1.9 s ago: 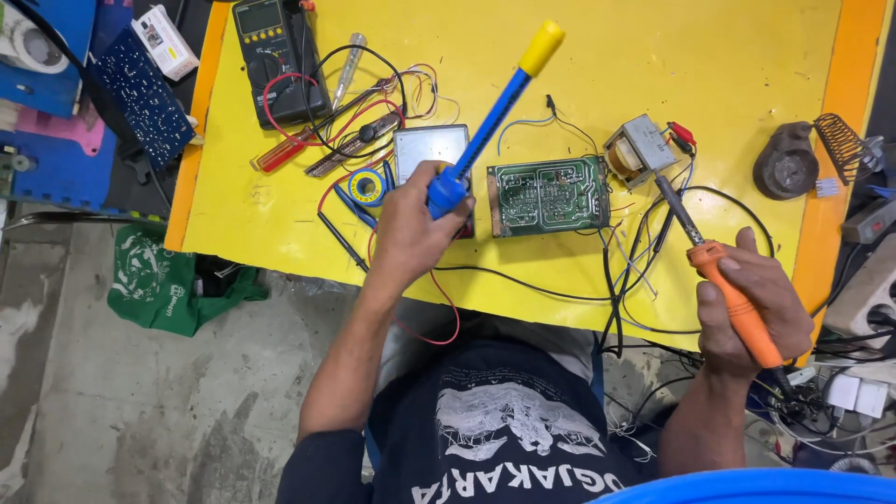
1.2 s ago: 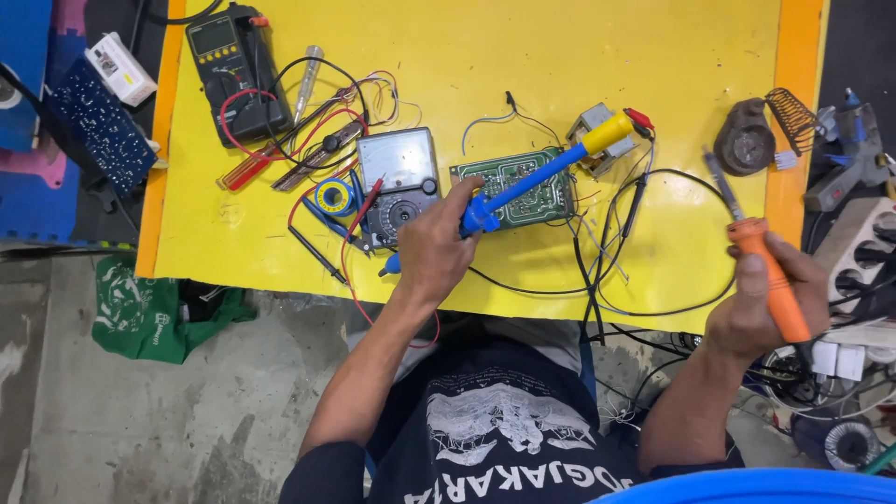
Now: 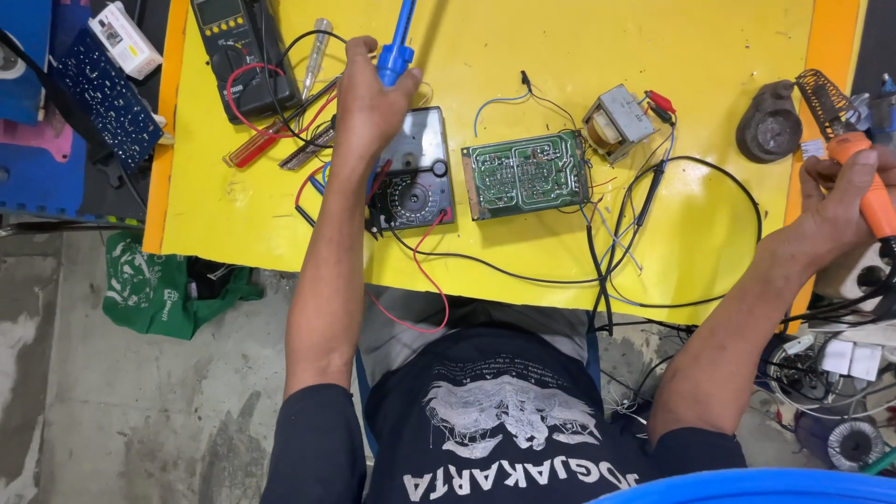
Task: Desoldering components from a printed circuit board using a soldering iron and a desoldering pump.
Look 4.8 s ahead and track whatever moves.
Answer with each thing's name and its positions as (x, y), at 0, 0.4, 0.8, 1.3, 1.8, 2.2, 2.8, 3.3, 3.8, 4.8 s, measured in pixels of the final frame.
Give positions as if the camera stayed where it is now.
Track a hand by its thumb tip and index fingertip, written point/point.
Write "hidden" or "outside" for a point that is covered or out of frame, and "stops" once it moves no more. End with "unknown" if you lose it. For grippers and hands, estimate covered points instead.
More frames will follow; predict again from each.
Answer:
orange soldering iron: (858, 162) (838, 162) stops
red multimeter probe: (379, 179) (379, 179) (379, 179) (376, 195) (426, 200) (454, 196) (447, 163) (439, 174) (444, 194) (448, 195)
black multimeter probe: (651, 193) (651, 193) (654, 189) (714, 239) (539, 195) (532, 196) (532, 188) (531, 198) stops
left hand: (413, 70)/(381, 46) (379, 71)/(377, 27) (377, 179)/(365, 173) (385, 206)/(362, 170) (447, 195)/(448, 171) (473, 193)/(474, 178) (462, 163)/(469, 150) (455, 176)/(457, 165) (465, 187)/(460, 181) (469, 186)/(466, 182)
right hand: (860, 158)/(848, 155) (767, 187)/(768, 183) (658, 215)/(641, 195) (700, 248)/(706, 246) (561, 209)/(558, 191) (525, 190)/(525, 169) (524, 181)/(528, 163) (515, 184)/(523, 171) (511, 189)/(513, 179) (512, 186)/(515, 178)

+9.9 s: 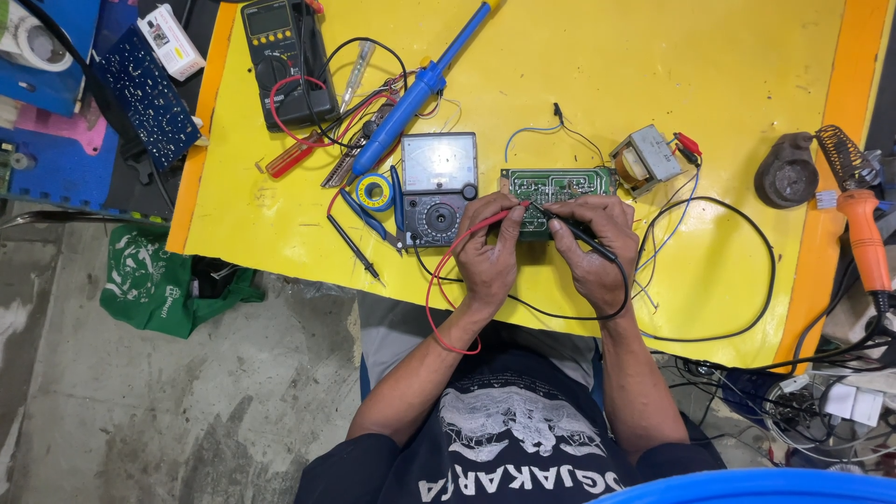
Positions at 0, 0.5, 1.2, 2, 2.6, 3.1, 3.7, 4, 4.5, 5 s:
red multimeter probe: (503, 214) (503, 213) (503, 212) (503, 212) (503, 212) (503, 212) (497, 212) (498, 212) (497, 212) (500, 262)
black multimeter probe: (578, 232) (579, 232) (578, 232) (578, 231) (578, 231) (578, 232) (579, 233) (579, 233) (578, 233) (597, 274)
left hand: (520, 207)/(515, 203) (519, 205)/(516, 201) (519, 204)/(516, 200) (519, 204)/(516, 200) (519, 205)/(516, 201) (519, 205)/(516, 201) (513, 204)/(511, 202) (512, 205)/(512, 201) (512, 205)/(510, 202) (520, 234)/(526, 217)
right hand: (553, 217)/(556, 208) (553, 218)/(556, 208) (552, 217)/(556, 208) (552, 217)/(555, 206) (551, 216)/(556, 206) (552, 216)/(556, 207) (553, 216)/(556, 207) (553, 216)/(556, 206) (553, 216)/(555, 208) (561, 251)/(569, 238)

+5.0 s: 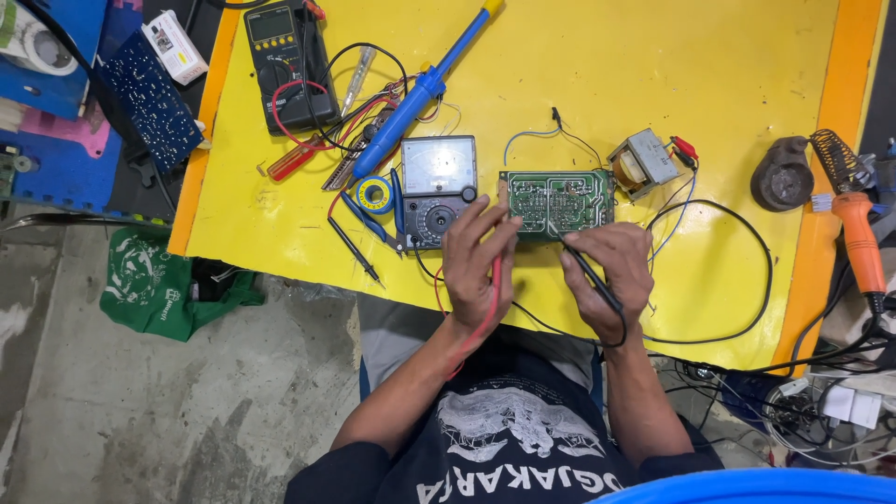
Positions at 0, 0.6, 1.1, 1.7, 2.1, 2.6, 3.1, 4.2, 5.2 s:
orange soldering iron: (855, 220) (855, 220) (846, 283) (613, 267) (604, 260) (604, 257) (602, 252) (628, 245) (632, 226)
red multimeter probe: (497, 263) (447, 248) (460, 264) (475, 263) stops
black multimeter probe: (592, 276) (417, 252) (454, 256) (471, 253) stops
left hand: (516, 235)/(522, 219) (457, 242)/(462, 234) (497, 236)/(496, 234) (503, 227)/(503, 218) stops
right hand: (557, 253)/(565, 240) (852, 264)/(838, 238) (867, 292)/(857, 290) (605, 285)/(607, 275) (599, 277)/(599, 268) (597, 276)/(599, 267) (595, 270)/(594, 264) (634, 259)/(641, 241) (643, 216)/(639, 222)

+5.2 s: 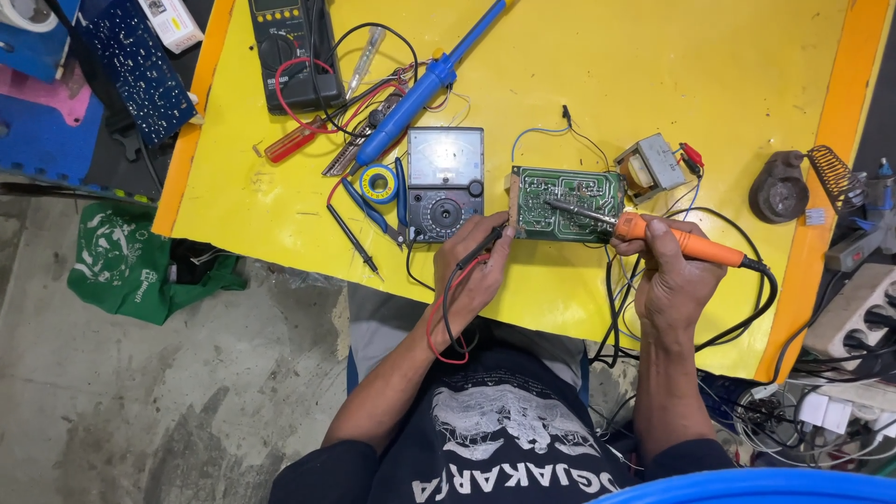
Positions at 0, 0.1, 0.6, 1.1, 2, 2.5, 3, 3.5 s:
blue desoldering pump with yellow cap: (435, 78) (435, 78) (435, 78) (435, 78) (436, 75) (437, 40) (543, 293) (524, 256)
orange soldering iron: (648, 232) (648, 232) (649, 222) (706, 234) (709, 248) (727, 241) (682, 246) (751, 237)
red multimeter probe: (479, 259) (478, 259) (478, 256) (463, 258) (450, 211) stops
black multimeter probe: (482, 246) (481, 246) (482, 245) (467, 242) (443, 178) stops
left hand: (511, 230)/(511, 218) (511, 230)/(512, 218) (512, 229)/(512, 217) (495, 219)/(495, 205) (412, 112)/(394, 97) (430, 70)/(431, 68) (517, 296)/(513, 286) (528, 292)/(527, 245)
right hand: (653, 222)/(647, 228) (653, 222)/(645, 229) (656, 208)/(646, 226) (722, 225)/(700, 227) (711, 255)/(722, 240) (733, 253)/(742, 233) (700, 293)/(691, 243) (740, 253)/(760, 229)

